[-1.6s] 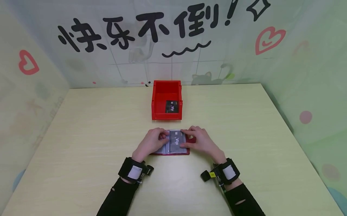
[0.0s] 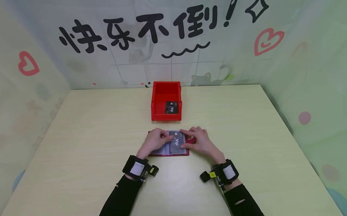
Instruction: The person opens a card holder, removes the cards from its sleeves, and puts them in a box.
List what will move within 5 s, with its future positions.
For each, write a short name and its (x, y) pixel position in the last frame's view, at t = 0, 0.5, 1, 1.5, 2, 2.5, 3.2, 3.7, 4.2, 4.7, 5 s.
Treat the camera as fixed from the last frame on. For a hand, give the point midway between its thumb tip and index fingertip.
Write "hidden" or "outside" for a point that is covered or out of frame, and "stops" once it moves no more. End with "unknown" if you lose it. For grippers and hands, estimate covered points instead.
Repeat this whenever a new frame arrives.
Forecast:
black VIP card: (177, 143) (175, 143) (173, 142) (168, 142) (162, 141) (160, 134) (167, 112) (168, 103) (168, 103) (171, 105) (172, 107)
left hand: (170, 138) (168, 138) (168, 138) (164, 134) (159, 133) (156, 125) (162, 105) (163, 98) (166, 100) (169, 104) (168, 104)

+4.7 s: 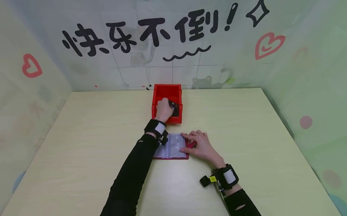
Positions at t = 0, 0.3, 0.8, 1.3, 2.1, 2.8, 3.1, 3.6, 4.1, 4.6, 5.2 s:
left hand: (169, 106) (169, 107) (169, 107) (170, 107) (169, 141) (169, 141) (169, 140) (169, 140) (169, 136) (168, 133) (167, 136)

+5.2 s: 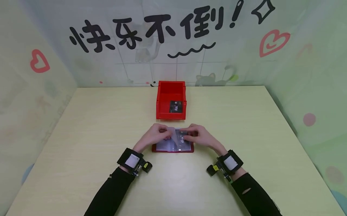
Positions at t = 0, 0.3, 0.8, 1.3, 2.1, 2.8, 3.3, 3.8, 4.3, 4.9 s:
black VIP card: (183, 140) (183, 140) (183, 140) (183, 140) (183, 140) (182, 140) (181, 140) (179, 139) (176, 139) (167, 137)
left hand: (171, 132) (165, 131) (161, 127) (172, 131) (172, 133) (173, 133) (174, 135) (172, 135) (172, 136) (164, 129)

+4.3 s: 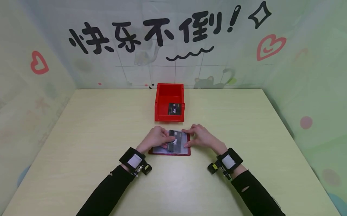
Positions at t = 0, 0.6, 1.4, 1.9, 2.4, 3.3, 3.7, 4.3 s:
black VIP card: (175, 142) (166, 139) (170, 115) (172, 105) (175, 106) (175, 109) stops
left hand: (170, 138) (162, 132) (165, 110) (167, 101) (171, 107) (171, 110) (169, 132) (172, 140)

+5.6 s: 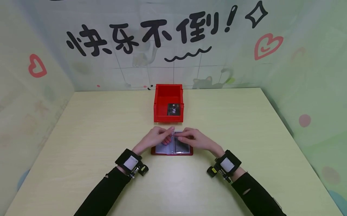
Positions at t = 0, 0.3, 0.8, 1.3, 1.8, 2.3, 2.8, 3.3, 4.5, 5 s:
plain black chip card: (182, 143) (182, 143) (182, 143) (182, 143) (182, 143) (182, 143) (182, 143) (182, 143) (177, 142) (174, 142)
left hand: (171, 134) (169, 135) (161, 132) (166, 133) (173, 134) (174, 133) (174, 133) (175, 135) (171, 136) (170, 136)
right hand: (175, 137) (175, 136) (183, 133) (183, 133) (181, 135) stops

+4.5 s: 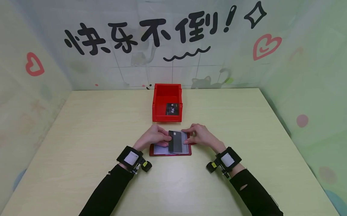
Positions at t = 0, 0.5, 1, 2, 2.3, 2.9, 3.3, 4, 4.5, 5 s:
plain black chip card: (175, 142) (172, 142) (164, 139) (169, 114) (170, 109) (170, 105) (173, 109) stops
left hand: (169, 136) (168, 136) (160, 133) (163, 109) (164, 103) (166, 104) (169, 108) (171, 111) (171, 116) (171, 139)

